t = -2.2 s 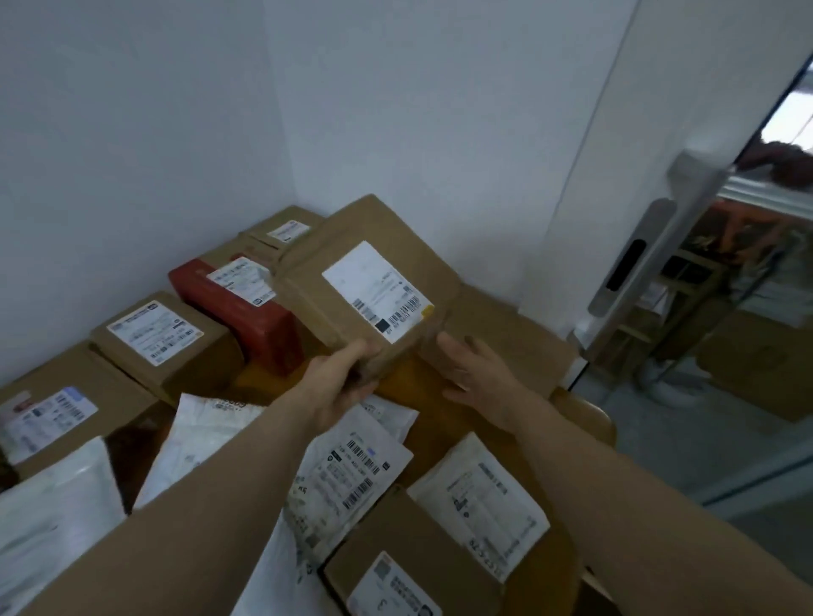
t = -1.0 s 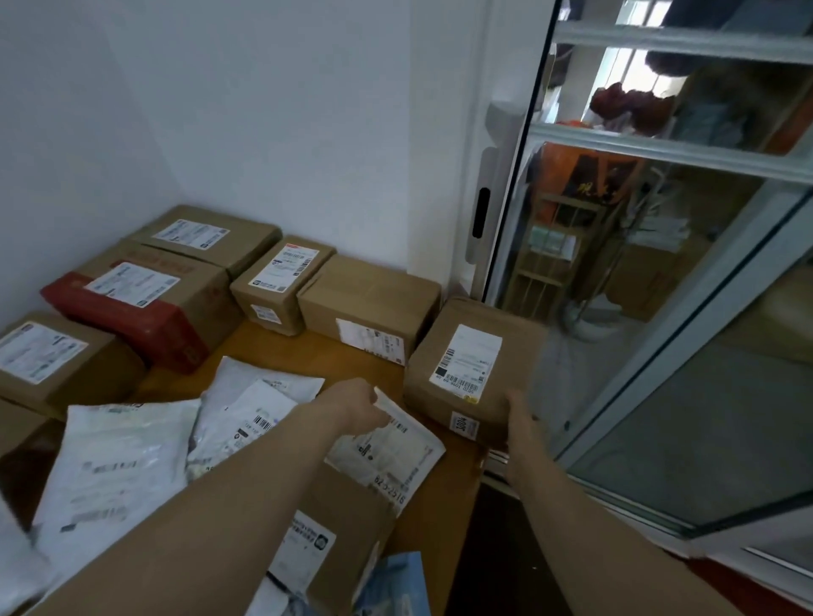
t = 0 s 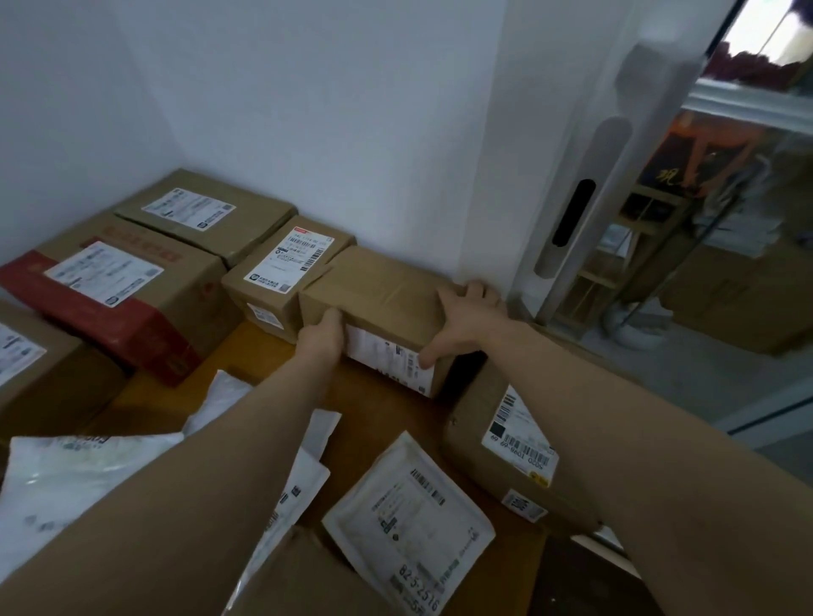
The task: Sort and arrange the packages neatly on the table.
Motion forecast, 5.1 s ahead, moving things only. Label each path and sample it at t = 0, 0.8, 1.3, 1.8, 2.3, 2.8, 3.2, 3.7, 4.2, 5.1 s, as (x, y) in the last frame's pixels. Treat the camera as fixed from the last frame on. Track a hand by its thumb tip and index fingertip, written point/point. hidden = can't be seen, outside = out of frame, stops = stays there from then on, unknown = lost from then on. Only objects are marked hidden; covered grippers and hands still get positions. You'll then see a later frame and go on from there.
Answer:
wide cardboard box with yellow-marked label: (527, 445) (533, 425) (530, 418) (536, 411) stops
oblong cardboard box with torn label: (385, 318) (399, 299) stops
small cardboard box with yellow tape: (305, 582) (305, 582) (305, 582) (331, 610) (353, 599) (295, 395) (302, 336) (293, 374) (353, 380) (353, 380)
flat white mailer marked 2516: (409, 523) (409, 523) (409, 523) (409, 523) (409, 523) (409, 523) (409, 523) (409, 523) (409, 523) (373, 567)
small white mailer with stained end: (290, 505) (290, 505) (290, 505) (290, 505) (290, 505) (245, 561) (274, 525) (263, 524) (163, 485) (105, 474)
white mailer marked 2009: (235, 404) (235, 404) (235, 404) (235, 404) (235, 404) (235, 404) (235, 404) (164, 501) (235, 535) (237, 547)
left hand: (337, 307)/(324, 327) (400, 299)/(387, 309) (355, 403)/(333, 393) (291, 552)/(261, 528) (235, 594)/(232, 595) (306, 498)/(268, 410) (341, 521)/(343, 458) (270, 577)/(248, 441) (177, 514)/(113, 452) (229, 512)/(194, 458)
right hand: (421, 366)/(439, 286) (572, 325)/(575, 300) (516, 400)/(511, 357) outside/(339, 563) outside/(335, 494) (235, 405)/(315, 339) (252, 355)/(303, 241) (234, 407)/(269, 301) (232, 486)/(247, 417) (327, 488)/(343, 499)

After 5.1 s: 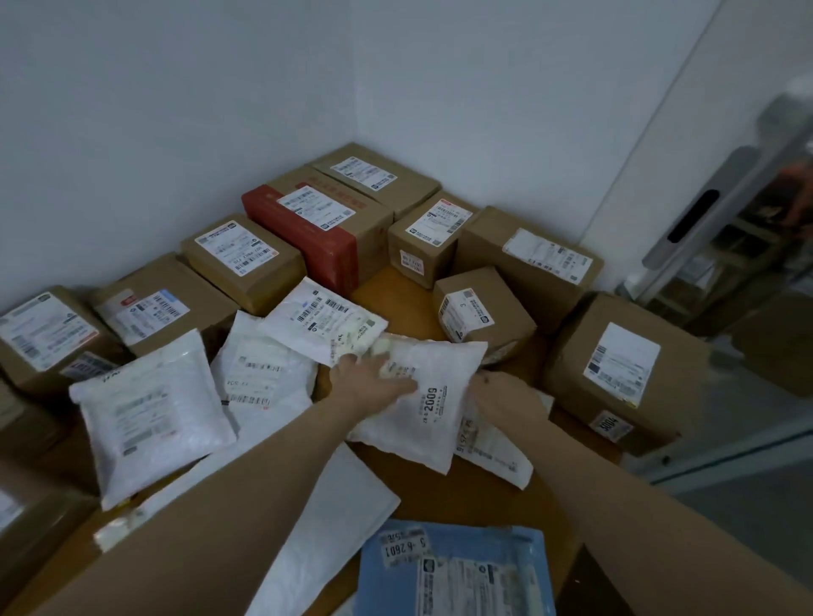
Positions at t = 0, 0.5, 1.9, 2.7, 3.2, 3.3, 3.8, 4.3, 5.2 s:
flat white mailer marked 2516: (498, 438) (525, 466) (535, 429) stops
small white mailer with stained end: (325, 323) (325, 323) (325, 323) (325, 323) (335, 327) (338, 330) (361, 326) stops
white mailer marked 2009: (417, 396) (427, 427) (435, 393) stops
medium white padded mailer: (260, 368) (260, 368) (254, 380) (243, 413) (255, 385) (258, 383) (251, 398) (269, 389) (276, 392)
puffy white mailer: (150, 417) (150, 417) (138, 394) (124, 408) (124, 408) (124, 408) (129, 402) (128, 431) (126, 446)
large white mailer with yellowish strip: (299, 502) (299, 502) (299, 502) (299, 502) (299, 502) (299, 502) (299, 502) (299, 502) (297, 559)
left hand: (418, 371)/(382, 340) (419, 469)/(419, 413) (177, 415)/(172, 372) (273, 480)/(261, 458) (273, 434)/(265, 380) (268, 436)/(272, 389) (186, 419)/(154, 355) (195, 440)/(182, 414) (332, 587)/(313, 470)
right hand: (476, 376)/(479, 392) (500, 435)/(497, 412) (289, 373)/(316, 349) (301, 407)/(310, 399) (320, 371)/(336, 345) (325, 378)/(341, 345) (265, 393)/(246, 369) (263, 419)/(265, 389) (340, 505)/(344, 428)

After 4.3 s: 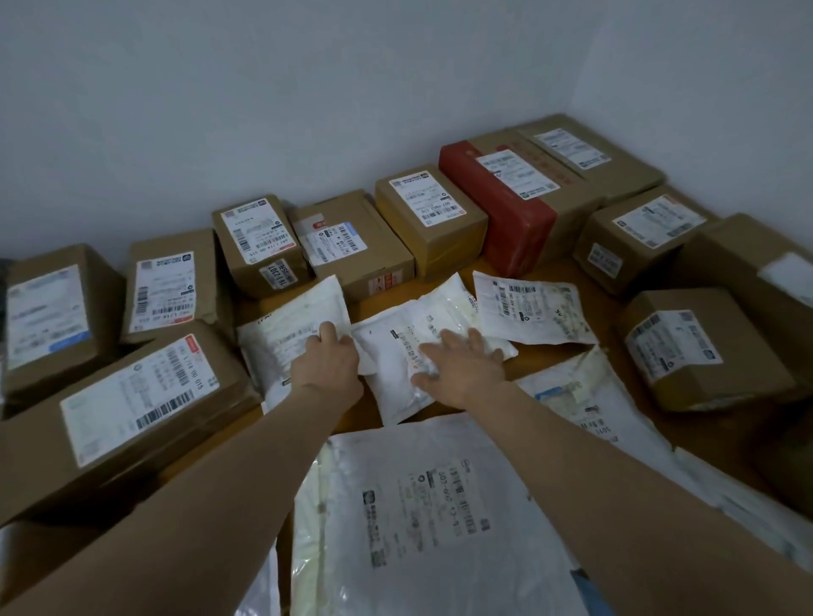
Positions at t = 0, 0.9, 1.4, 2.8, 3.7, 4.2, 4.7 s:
large white mailer with yellowish strip: (432, 514) (424, 524) (403, 495) (402, 517) stops
small white mailer marked 7610: (260, 587) (260, 587) (260, 587) (171, 590) (153, 602) stops
left hand: (352, 370)/(346, 342) (472, 584)/(466, 447) (386, 594)/(376, 531) outside outside outside outside
right hand: (415, 373)/(419, 345) (494, 498)/(508, 416) outside outside/(210, 576) outside outside outside

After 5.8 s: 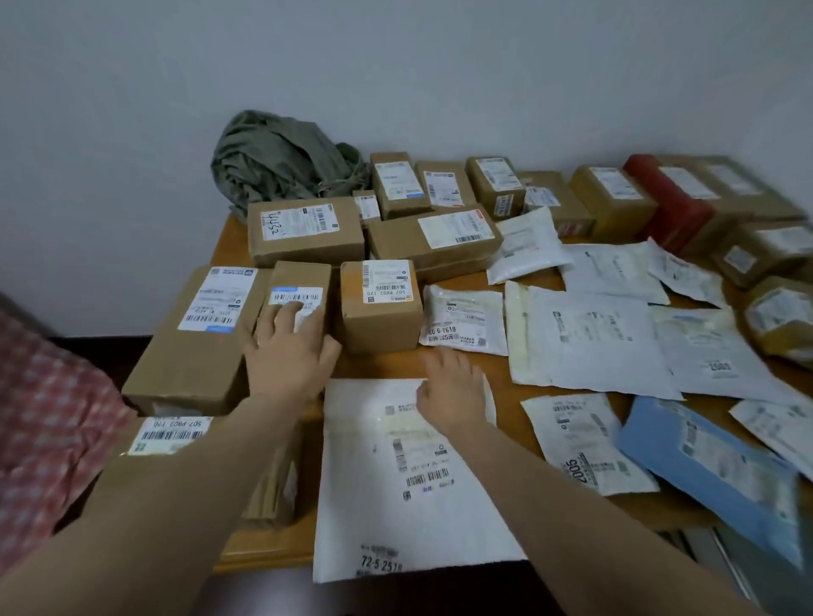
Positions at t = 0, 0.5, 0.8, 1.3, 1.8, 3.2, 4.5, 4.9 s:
small cardboard box with yellow tape: (781, 318) (781, 318) (781, 318) (781, 318) (781, 318) (781, 318) (781, 318) (802, 325)
flat white mailer marked 2516: (777, 429) (777, 429) (777, 429) (777, 429) (777, 429) (777, 429) (711, 458) (707, 474)
white mailer marked 2009: (711, 353) (711, 353) (711, 353) (711, 353) (711, 353) (716, 343) (733, 335) (726, 343)
large white mailer with yellowish strip: (591, 338) (591, 338) (591, 338) (591, 338) (591, 338) (558, 340) (543, 361) (543, 361)
white mailer marked 2005: (587, 442) (587, 442) (587, 442) (587, 442) (567, 453) (570, 434) stops
small white mailer marked 7610: (462, 319) (461, 318) (461, 320) (458, 337) (448, 329) stops
large flat white envelope marked 72-5: (413, 476) (418, 457) (418, 457) (418, 457) (426, 456) (560, 331) stops
left hand: (325, 331)/(318, 300) (388, 313)/(387, 268) (400, 318)/(391, 269) (449, 341)/(448, 296) (497, 474)/(527, 407) (614, 368)/(594, 340) (752, 371)/(753, 343) (751, 371)/(744, 348)
right hand: (421, 379)/(421, 352) (462, 348)/(458, 329) (463, 346)/(462, 297) (499, 363)/(491, 341) (548, 446)/(544, 426) (689, 367)/(679, 350) outside/(795, 411) (793, 333)/(812, 307)

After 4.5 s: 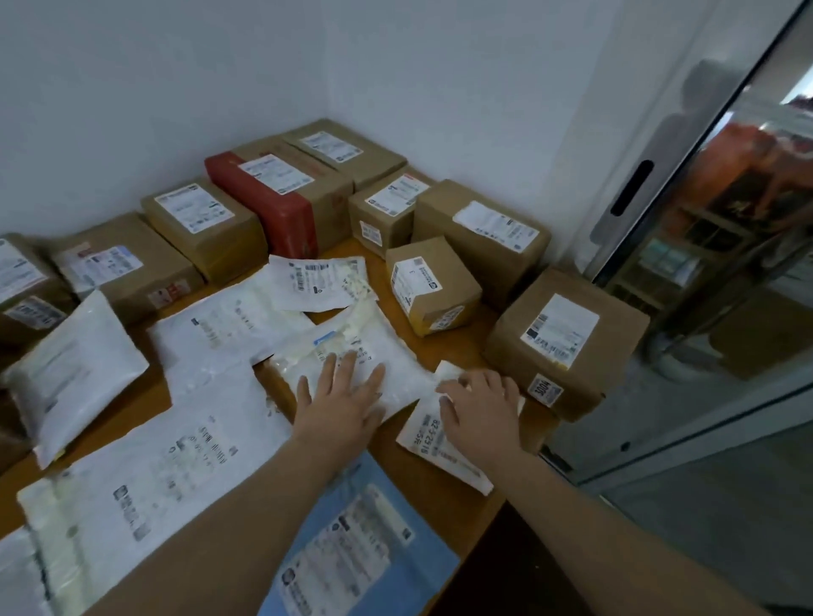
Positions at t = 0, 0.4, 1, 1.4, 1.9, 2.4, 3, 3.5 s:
puffy white mailer: (74, 375) (74, 375) (74, 375) (74, 375) (72, 360) (73, 385) (20, 398) outside
small white mailer marked 7610: (19, 574) (19, 574) (19, 574) (19, 574) (19, 574) (19, 574) (19, 574) outside
left hand: (385, 399)/(381, 357) (391, 391)/(384, 358) (266, 337)/(258, 313) (235, 328)/(218, 303) (108, 394)/(77, 334) (128, 405)/(110, 377) outside outside
right hand: (449, 401)/(446, 405) (419, 310)/(423, 272) (321, 294)/(318, 302) (298, 297)/(292, 289) (122, 348)/(105, 329) (126, 397)/(119, 378) outside outside

